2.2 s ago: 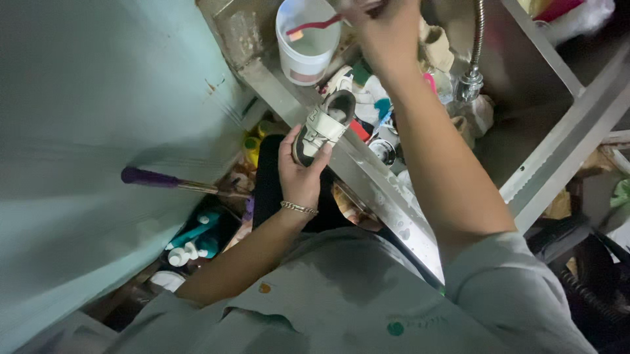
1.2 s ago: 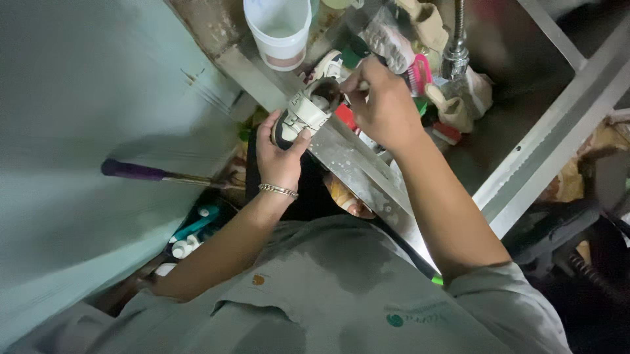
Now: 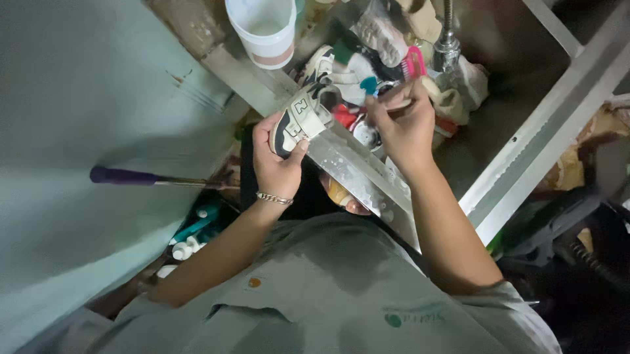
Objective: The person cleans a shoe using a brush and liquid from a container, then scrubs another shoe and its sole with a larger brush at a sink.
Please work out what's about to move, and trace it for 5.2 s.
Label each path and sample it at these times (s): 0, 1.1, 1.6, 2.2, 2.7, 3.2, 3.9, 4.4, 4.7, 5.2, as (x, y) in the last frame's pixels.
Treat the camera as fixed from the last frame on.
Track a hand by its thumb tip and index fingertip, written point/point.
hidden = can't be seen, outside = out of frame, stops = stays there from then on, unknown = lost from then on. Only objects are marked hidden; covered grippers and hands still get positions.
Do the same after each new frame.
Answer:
small white and navy sneaker: (302, 119) (294, 110) (289, 111) (293, 109) (293, 111) (294, 110) (294, 112) (306, 114) (309, 114) (307, 107)
red and white toothbrush: (369, 108) (356, 47) (349, 43) (342, 40) (340, 96) (363, 97) (358, 110) (352, 104) (351, 118) (385, 124)
left hand: (305, 140)/(277, 115) (293, 133)/(266, 114) (290, 132)/(263, 114) (292, 130)/(268, 112) (296, 127)/(267, 111) (296, 127)/(267, 111) (299, 129)/(270, 109) (309, 136)/(284, 113) (307, 135)/(285, 111) (314, 127)/(283, 106)
right hand: (366, 99)/(387, 103) (369, 39)/(396, 50) (272, 13)/outside (365, 34)/(388, 46) (363, 96)/(376, 108) (382, 101)/(395, 117) (376, 109)/(388, 130) (364, 118)/(367, 138) (367, 123)/(368, 140) (405, 131)/(413, 145)

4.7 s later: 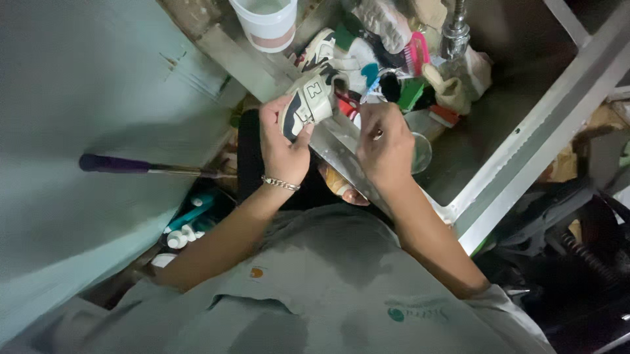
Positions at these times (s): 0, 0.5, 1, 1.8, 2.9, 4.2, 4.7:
small white and navy sneaker: (309, 101) (307, 94) (339, 47) (326, 72) stops
red and white toothbrush: (354, 106) (388, 113) (430, 142) (388, 127) (394, 129) (384, 134) (384, 134)
left hand: (307, 123)/(284, 97) (314, 115)/(282, 92) (341, 52)/(321, 28) (422, 92)/(413, 68) outside outside (445, 30)/(429, 33)
right hand: (371, 111)/(371, 129) (409, 121)/(417, 135) (441, 150)/(442, 148) (395, 127)/(393, 118) (403, 131)/(398, 127) (410, 126)/(405, 123) (411, 122)/(408, 118)

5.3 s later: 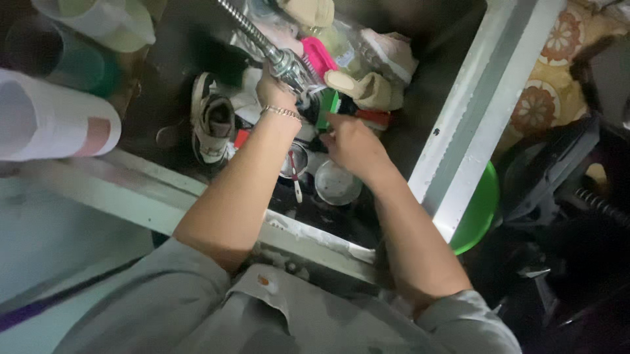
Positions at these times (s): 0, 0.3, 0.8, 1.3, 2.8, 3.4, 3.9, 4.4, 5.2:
orange-red scrub brush with white bristles: (372, 118) (372, 118) (372, 118) (372, 118) hidden hidden (361, 117) (313, 116) (349, 95)
beige heeled sandal: (307, 10) (307, 10) (307, 10) (307, 10) (307, 10) (307, 10) (307, 10) (307, 10) (294, 0)
left hand: (274, 61)/(280, 68) (267, 47)/(279, 54) (294, 53)/(288, 70) (291, 60)/(302, 62) (304, 64)/(312, 68) (289, 57)/(291, 56) (239, 20)/(237, 12) outside (293, 24)/(287, 6)
right hand: (326, 139)/(322, 123) (292, 82)/(282, 69) (296, 81)/(297, 83) (310, 83)/(297, 81) (340, 80)/(346, 75) (362, 125)/(385, 107) (347, 133)/(349, 105) (309, 107)/(305, 104) (339, 91)/(344, 80)

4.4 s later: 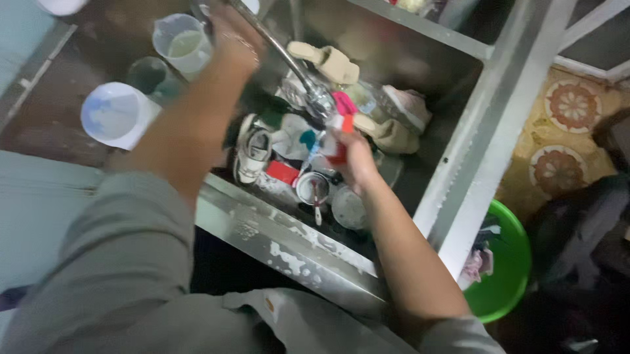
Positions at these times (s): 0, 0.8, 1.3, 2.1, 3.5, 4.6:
orange-red scrub brush with white bristles: (340, 138) (367, 129) (367, 133) hidden (350, 207) (345, 225)
beige heeled sandal: (327, 62) (330, 59) (333, 73) (270, 210) (284, 230) (279, 217)
left hand: (253, 50)/(254, 16) (328, 79)/(325, 67) (340, 91)/(328, 81) (314, 207)/(295, 207) (304, 233)/(309, 235) (304, 239)/(307, 220)
right hand: (336, 130)/(333, 130) (362, 120)/(367, 113) (367, 125)/(373, 119) (344, 212)/(348, 205) (323, 233)/(347, 187) (331, 243)/(338, 229)

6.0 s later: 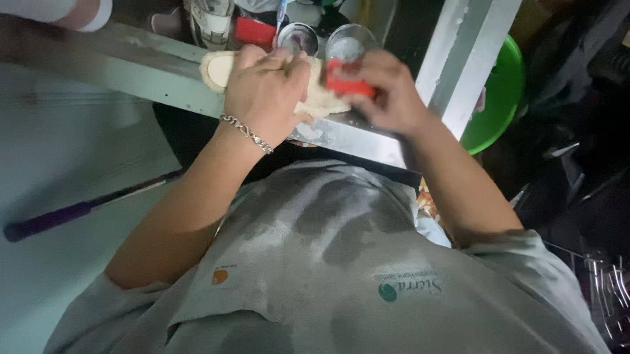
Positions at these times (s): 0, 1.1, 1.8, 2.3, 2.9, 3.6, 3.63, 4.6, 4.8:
orange-red scrub brush with white bristles: (349, 80) (349, 82) (339, 95) (351, 86) (334, 103) (347, 79) (338, 91) (357, 73) (343, 88)
left hand: (307, 121)/(303, 58) (308, 123)/(303, 69) (306, 117)/(303, 56) (312, 122)/(302, 64) (311, 121)/(303, 66) (312, 122)/(300, 82) (313, 122)/(301, 76) (310, 123)/(303, 75) (309, 123)/(304, 73)
right hand: (341, 100)/(333, 80) (338, 100)/(332, 80) (328, 104)/(333, 83) (332, 100)/(335, 87) (333, 107)/(328, 93) (340, 106)/(333, 87) (334, 117)/(327, 99) (344, 96)/(330, 86) (337, 112)/(330, 94)

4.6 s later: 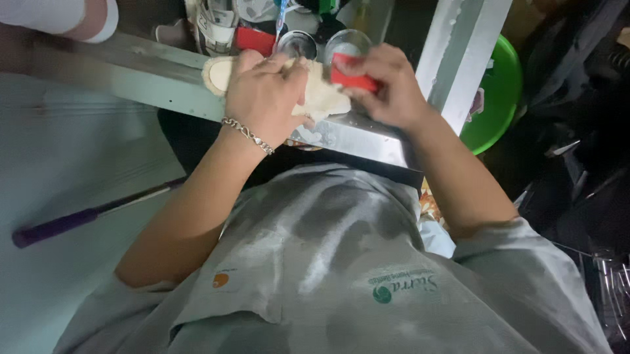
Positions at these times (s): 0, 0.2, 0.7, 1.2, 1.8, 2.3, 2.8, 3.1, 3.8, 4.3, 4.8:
orange-red scrub brush with white bristles: (353, 74) (340, 89) (328, 107) (329, 110) (338, 99) (336, 107) (330, 111) (333, 105) (347, 77) (354, 71) (346, 85)
left hand: (310, 126)/(301, 79) (309, 125)/(303, 76) (298, 118)/(307, 67) (308, 122)/(306, 77) (296, 114)/(305, 74) (299, 115)/(309, 71) (298, 119)/(306, 71) (299, 112)/(309, 69) (304, 121)/(307, 78) stops
right hand: (341, 96)/(327, 87) (335, 112)/(328, 96) (334, 123)/(321, 106) (329, 116)/(319, 103) (333, 120)/(327, 106) (334, 123)/(325, 107) (328, 119)/(320, 109) (331, 120)/(325, 109) (337, 97)/(331, 80) (340, 95)/(326, 84) (334, 103)/(325, 92)

